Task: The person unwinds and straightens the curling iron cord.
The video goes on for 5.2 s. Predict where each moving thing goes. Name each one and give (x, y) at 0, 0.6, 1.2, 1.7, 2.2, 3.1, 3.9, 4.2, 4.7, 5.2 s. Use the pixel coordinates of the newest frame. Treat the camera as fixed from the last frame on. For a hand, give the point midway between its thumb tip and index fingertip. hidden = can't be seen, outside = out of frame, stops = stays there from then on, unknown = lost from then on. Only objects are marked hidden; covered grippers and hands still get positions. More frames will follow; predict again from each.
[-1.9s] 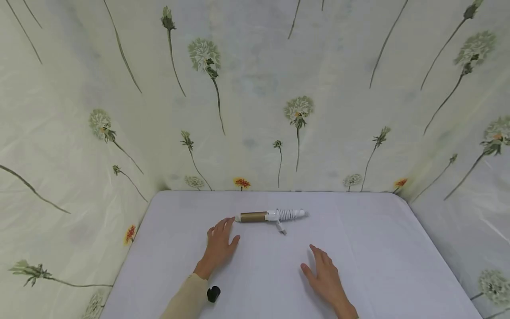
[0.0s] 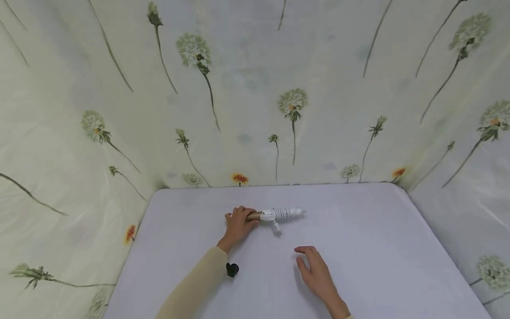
white and gold curling iron with cord: (268, 215) (266, 220) (267, 221) (266, 224) (267, 231) (264, 232) (265, 225) (265, 222) (262, 219) (261, 218)
left hand: (267, 214) (265, 219) (269, 217) (267, 221) (269, 227) (266, 229) (266, 224) (266, 221) stops
right hand: (304, 249) (288, 230) (288, 228) (286, 223) (293, 215) (296, 218) (291, 238) (288, 246) (287, 251) (285, 249)

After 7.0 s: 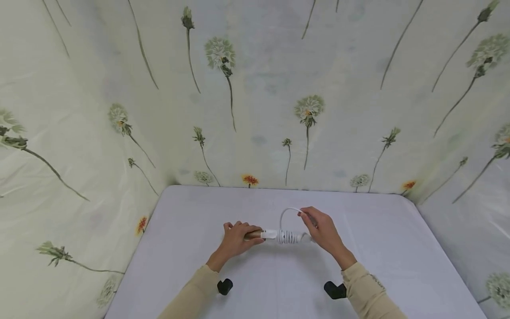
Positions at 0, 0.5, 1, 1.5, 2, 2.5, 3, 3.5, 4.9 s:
right hand: (308, 213) (311, 217) (311, 227) (311, 236) (306, 238) (289, 240) (285, 243) (290, 242) (302, 226)

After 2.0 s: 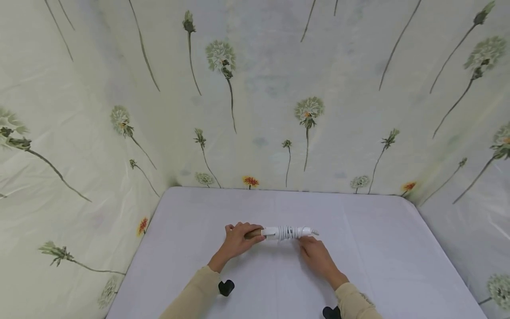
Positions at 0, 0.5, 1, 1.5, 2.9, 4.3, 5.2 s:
right hand: (306, 239) (289, 241) (285, 244) (290, 243) (302, 227) (292, 243) (290, 254)

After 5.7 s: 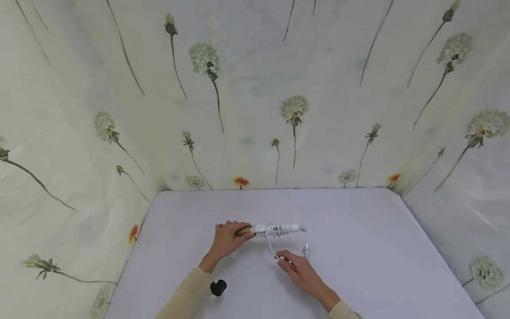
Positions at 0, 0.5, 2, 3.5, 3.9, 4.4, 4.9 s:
right hand: (285, 255) (286, 251) (300, 215) (289, 246) (289, 249) stops

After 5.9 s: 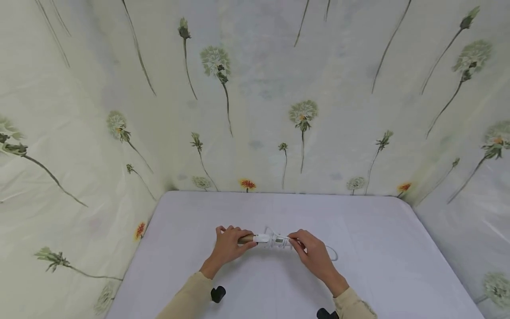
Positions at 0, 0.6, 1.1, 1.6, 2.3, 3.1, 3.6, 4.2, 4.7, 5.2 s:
right hand: (298, 237) (302, 230) (302, 232) (298, 245) (286, 260) (291, 255) (298, 242) (303, 225) (307, 228) (305, 233)

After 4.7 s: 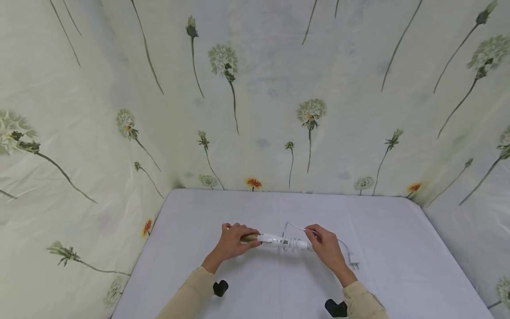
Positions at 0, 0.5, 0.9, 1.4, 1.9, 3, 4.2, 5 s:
right hand: (313, 227) (311, 233) (311, 243) (303, 254) (299, 264) (310, 248) (318, 218) (321, 233)

